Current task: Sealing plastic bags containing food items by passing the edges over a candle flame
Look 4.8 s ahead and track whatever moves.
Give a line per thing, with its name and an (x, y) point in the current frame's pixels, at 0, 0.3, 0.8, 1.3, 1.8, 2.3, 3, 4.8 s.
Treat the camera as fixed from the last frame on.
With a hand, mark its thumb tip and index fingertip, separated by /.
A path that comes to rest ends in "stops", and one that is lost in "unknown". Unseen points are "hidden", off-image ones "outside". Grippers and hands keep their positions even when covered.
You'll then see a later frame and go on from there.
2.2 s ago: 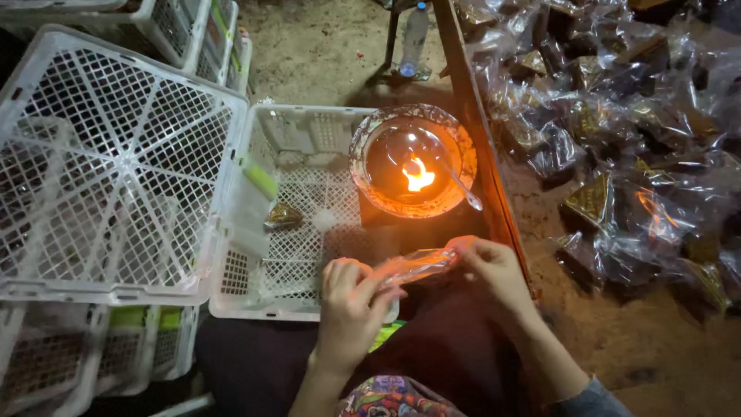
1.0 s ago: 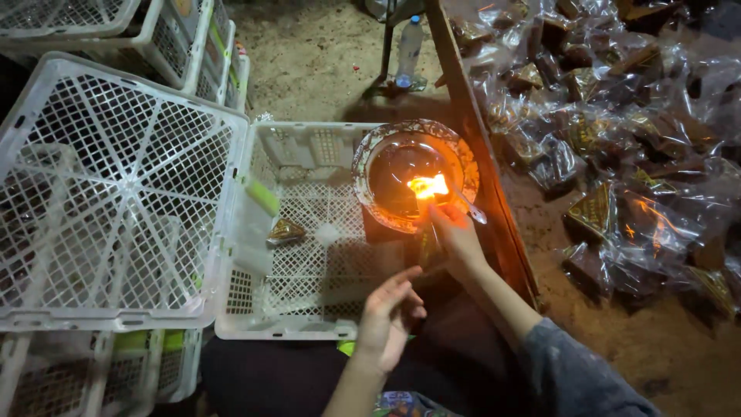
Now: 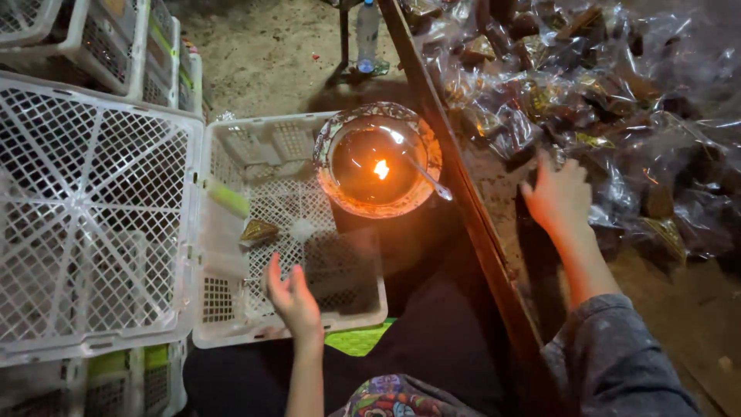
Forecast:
triangular brown food packet in clear plastic: (564, 185) (526, 180) (378, 264) (408, 270) (428, 288) (412, 206) (387, 253) (264, 295)
triangular brown food packet in clear plastic: (564, 232) (564, 232) (564, 232) (564, 232) (564, 232) (564, 232) (564, 232) (372, 246)
left hand: (294, 269)/(276, 256) (379, 277)/(375, 265) (365, 277)/(348, 259) (382, 286)/(371, 291) (426, 352)/(429, 358) (415, 294)/(430, 282) (369, 253)/(376, 245) (369, 236)/(351, 248)
right hand: (523, 184)/(544, 153) (515, 189)/(525, 156) (408, 281)/(406, 268) (426, 283)/(430, 224) (427, 257)/(427, 243) (409, 184)/(398, 205) (387, 240)/(392, 252) (383, 263)/(369, 240)

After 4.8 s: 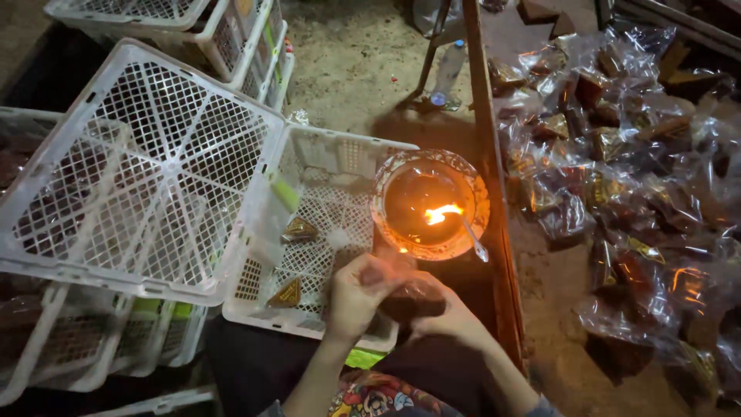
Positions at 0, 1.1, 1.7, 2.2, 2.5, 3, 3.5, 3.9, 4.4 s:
triangular brown food packet in clear plastic: (405, 292) (440, 282) (439, 312) (442, 272) (439, 263) (436, 301) (329, 246) stops
triangular brown food packet in clear plastic: (565, 220) (565, 220) (565, 220) (565, 220) (565, 220) (565, 220) (598, 240) (450, 285) (452, 270)
left hand: (403, 278)/(385, 284) (418, 293)/(409, 296) (434, 354)/(442, 339) (422, 266)/(446, 262) (424, 294)/(428, 306) (405, 295)/(418, 281) (395, 291)/(400, 281) (455, 290)/(440, 273) (437, 295)/(435, 299)
right hand: (408, 304)/(401, 277) (456, 305)/(461, 305) (452, 306)/(439, 291) (440, 265)/(437, 265) (439, 243)/(442, 245) (457, 269)/(468, 262) (578, 231)/(599, 232) (434, 312)/(451, 284) (460, 283)/(461, 248)

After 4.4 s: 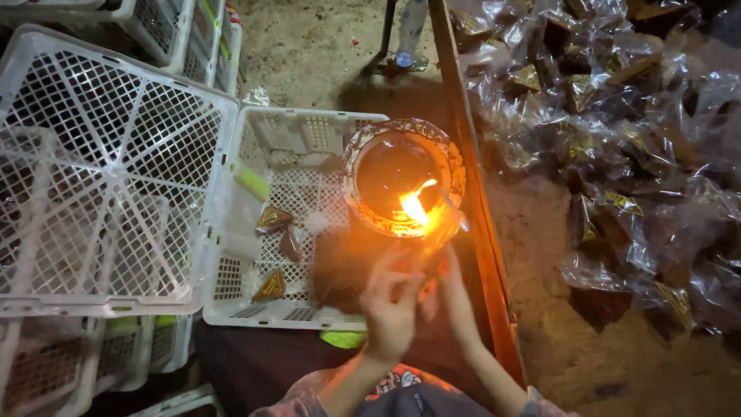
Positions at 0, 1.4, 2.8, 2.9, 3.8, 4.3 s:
triangular brown food packet in clear plastic: (431, 249) (403, 268) (417, 234) (419, 236) (323, 259) (335, 207)
triangular brown food packet in clear plastic: (586, 222) (586, 222) (586, 222) (586, 222) (561, 239) (548, 248)
left hand: (418, 278)/(416, 282) (379, 280)/(382, 267) (436, 370)/(430, 359) (432, 354)/(425, 351) (323, 282)/(313, 270) (401, 293)/(397, 272)
right hand: (440, 262)/(439, 224) (420, 278)/(421, 278) (412, 223)/(410, 238) (410, 214)/(412, 232) (547, 212)/(563, 203) (547, 264)/(561, 241)

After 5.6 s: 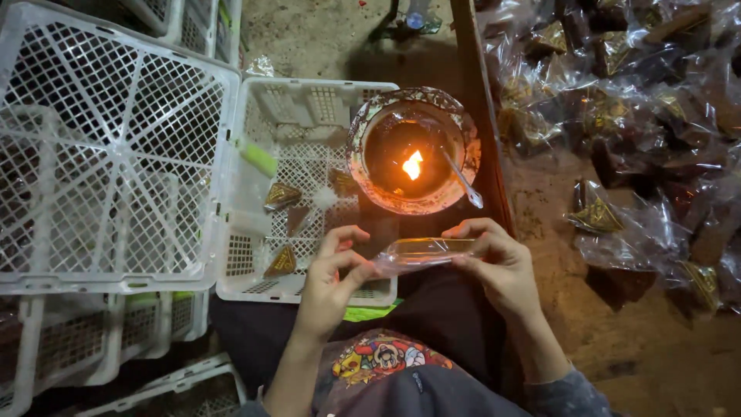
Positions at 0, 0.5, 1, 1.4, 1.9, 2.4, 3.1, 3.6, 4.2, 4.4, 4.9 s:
triangular brown food packet in clear plastic: (424, 253) (439, 261) (428, 286) (426, 234) (421, 232) (368, 259) (280, 215) stops
triangular brown food packet in clear plastic: (596, 213) (596, 213) (596, 213) (596, 213) (596, 213) (596, 213) (447, 264) (397, 273) (396, 254) (410, 259) (418, 271)
left hand: (375, 264)/(373, 274) (396, 276)/(406, 281) (430, 333)/(426, 320) (417, 275)/(434, 258) (398, 235)/(408, 228) (356, 258)/(365, 259) (429, 248)/(437, 245) (397, 254)/(393, 259) (370, 253)/(355, 231) (383, 268)/(385, 278) (378, 274)/(371, 286)
right hand: (449, 259)/(462, 266) (459, 263)/(490, 274) (456, 271)/(431, 253) (434, 218)/(424, 233) (404, 209)/(414, 224) (502, 209)/(531, 199) (468, 277)/(481, 267) (405, 318)/(400, 273) (441, 257)/(443, 263) (456, 246)/(442, 254) (446, 271)/(469, 279)

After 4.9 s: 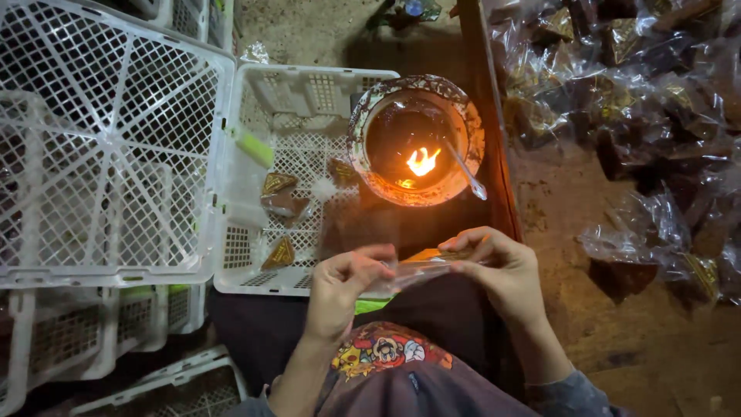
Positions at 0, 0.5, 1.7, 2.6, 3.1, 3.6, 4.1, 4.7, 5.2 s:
triangular brown food packet in clear plastic: (423, 264) (420, 283) (407, 240) (276, 254) stops
triangular brown food packet in clear plastic: (537, 120) (537, 120) (537, 120) (600, 148) (400, 237) (372, 242) (424, 246) (395, 249) (420, 257)
left hand: (382, 267)/(374, 280) (428, 325)/(441, 296) (401, 244)/(399, 220) (338, 246)/(334, 227) (381, 225)/(381, 232) (345, 221)/(360, 219) (357, 250)/(322, 214) (395, 267)/(377, 252) (384, 284)/(356, 290)
right hand: (451, 265)/(473, 273) (433, 288)/(406, 270) (409, 230)/(423, 257) (607, 161)/(592, 150) (439, 248)/(440, 268) outside (432, 281)/(435, 254) (440, 235)/(447, 252) (440, 256)/(462, 256)

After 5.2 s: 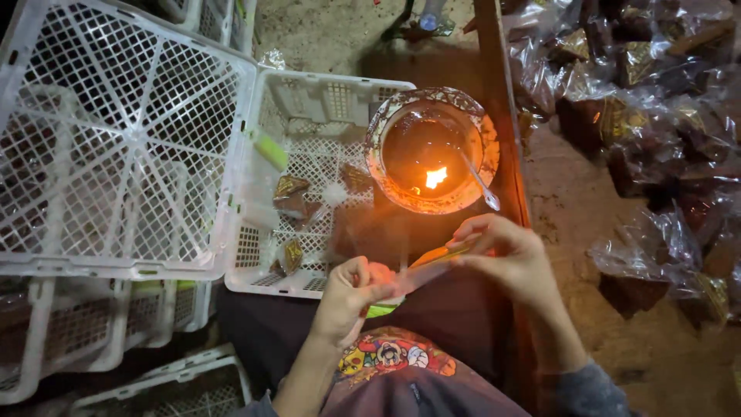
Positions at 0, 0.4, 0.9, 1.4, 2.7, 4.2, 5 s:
triangular brown food packet in clear plastic: (438, 261) (427, 287) (444, 210) (410, 238) hidden hidden hidden
triangular brown food packet in clear plastic: (608, 124) (608, 124) (608, 124) (608, 124) (433, 267) (404, 266) (384, 283)
left hand: (397, 288)/(369, 293) (439, 322)/(456, 295) (465, 328)/(469, 334) (409, 250)/(410, 232) (433, 255)/(428, 257) (404, 265)/(385, 266) (383, 265)/(369, 273)
right hand: (453, 263)/(475, 263) (450, 281)/(423, 265) (442, 197)/(441, 208) (424, 233)/(427, 242) (421, 279)/(437, 229) (417, 291)/(419, 256) (401, 323)/(405, 247)

